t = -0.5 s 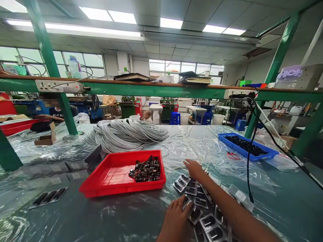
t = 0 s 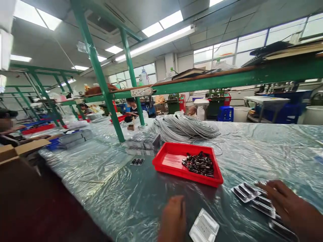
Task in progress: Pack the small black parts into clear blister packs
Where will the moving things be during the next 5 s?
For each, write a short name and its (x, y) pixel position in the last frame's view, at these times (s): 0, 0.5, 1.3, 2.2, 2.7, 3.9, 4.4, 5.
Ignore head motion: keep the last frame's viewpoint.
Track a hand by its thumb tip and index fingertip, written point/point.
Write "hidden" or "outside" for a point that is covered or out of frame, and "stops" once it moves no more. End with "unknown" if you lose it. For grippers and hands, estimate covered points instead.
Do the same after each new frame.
blister pack with white backing: (137, 162) (142, 168) (193, 228) (185, 237) (188, 234) (195, 232) (194, 234) (180, 204)
blister pack with white backing: (204, 227) (210, 225) (224, 220) stops
thin wooden stick: hidden hidden (258, 227) (195, 203) (206, 212) (206, 191) (211, 197) (234, 190)
left hand: (181, 201)/(184, 197) (143, 172)/(142, 168) (193, 225)/(189, 212) outside/(188, 224) outside/(190, 226) outside/(191, 226) outside/(192, 226) (212, 226)/(200, 194)

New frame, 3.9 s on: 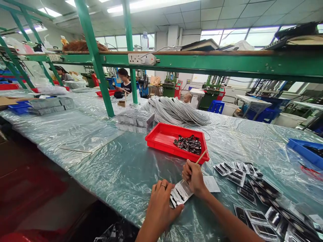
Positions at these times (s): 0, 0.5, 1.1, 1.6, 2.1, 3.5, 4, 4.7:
blister pack with white backing: (180, 194) (179, 195) (168, 174) (172, 170) stops
blister pack with white backing: (210, 184) (210, 184) (210, 184) (204, 181) (204, 181) (213, 181) (209, 180) (185, 137)
thin wooden stick: (196, 163) (199, 168) (222, 165) (217, 165) (220, 170) (227, 163) (236, 160) hidden
left hand: (181, 206)/(176, 190) (181, 204)/(177, 190) (193, 190)/(187, 167) (205, 192)/(201, 176) (206, 190)/(199, 179) (214, 192)/(206, 177) (209, 190)/(203, 176) (185, 135)/(184, 139)
right hand: (187, 160)/(192, 176) (187, 164)/(192, 181) (210, 156)/(213, 171) (204, 159)/(206, 173) (209, 164)/(213, 180) (216, 158)/(219, 171) (224, 165)/(226, 176) (186, 135)/(185, 140)

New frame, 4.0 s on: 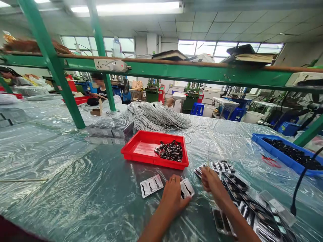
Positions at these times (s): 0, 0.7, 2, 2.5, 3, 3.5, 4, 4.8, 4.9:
blister pack with white backing: (186, 189) (159, 149) (158, 146) (155, 149) (156, 147) (160, 139) (158, 140) (158, 145) (156, 140)
thin wooden stick: (208, 165) hidden (181, 176) stops
left hand: (189, 198)/(183, 184) (162, 144)/(162, 148) (157, 144)/(159, 149) (157, 144)/(155, 151) (154, 142)/(153, 151) (158, 145)/(159, 148) (158, 144)/(158, 148) (158, 147)/(157, 152) (153, 143)/(153, 149)
right hand: (200, 170)/(203, 180) (164, 143)/(163, 149) (161, 143)/(159, 141) (158, 148)/(160, 152) (163, 145)/(164, 150) (161, 143)/(162, 146) (160, 144)/(160, 148) (162, 149)/(161, 155) (165, 147)/(164, 150)

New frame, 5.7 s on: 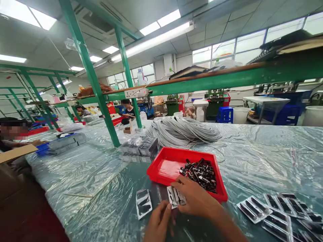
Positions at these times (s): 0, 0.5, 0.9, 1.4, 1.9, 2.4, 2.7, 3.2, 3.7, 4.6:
blister pack with white backing: (176, 196) (194, 159) (193, 164) (191, 167) (190, 166) (189, 165) (192, 164) (190, 164) (189, 167) (188, 162)
left hand: (172, 204)/(175, 211) (193, 162)/(192, 169) (190, 167)/(189, 173) (183, 163)/(184, 169) (188, 167)/(188, 170) (187, 165)/(186, 167) (186, 166)/(187, 167) (187, 168)/(187, 169) (187, 170)/(188, 171) (189, 171)/(186, 172)
right hand: (180, 209)/(171, 190) (193, 167)/(188, 158) (193, 166)/(190, 167) (192, 164)/(191, 166) (193, 161)/(192, 164) (191, 162)/(190, 166) (196, 160)/(194, 164) (195, 161)/(193, 164) (191, 162)/(188, 166) (187, 168)/(184, 169)

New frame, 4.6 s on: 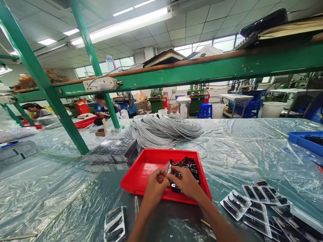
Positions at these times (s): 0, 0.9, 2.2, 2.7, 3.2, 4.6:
blister pack with white backing: (168, 171) (166, 169) (152, 162) (155, 164) (154, 164) (170, 170)
left hand: (171, 177)/(167, 178) (167, 172)/(164, 175) (149, 166)/(148, 167) (153, 167)/(152, 168) (153, 167)/(151, 168) (169, 180)/(173, 178)
right hand: (168, 174)/(166, 175) (172, 175)/(166, 169) (177, 181)/(173, 182) (176, 197)/(173, 193) (174, 187)/(170, 190) (171, 168)/(169, 170)

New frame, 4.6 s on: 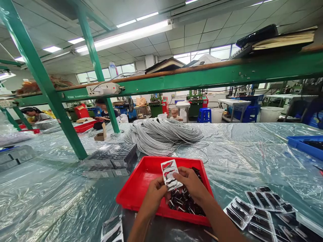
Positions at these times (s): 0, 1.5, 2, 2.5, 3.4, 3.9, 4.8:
blister pack with white backing: (172, 175) (118, 214) (124, 240) stops
blister pack with white backing: (239, 212) (239, 212) (240, 212) outside outside outside outside
thin wooden stick: (212, 235) (212, 235) (212, 235) (210, 235) (206, 235) outside outside
left hand: (171, 185)/(175, 183) (107, 231)/(111, 233) unknown
right hand: (173, 172)/(170, 175) (197, 162)/(191, 158) (247, 225)/(233, 210) outside outside outside outside

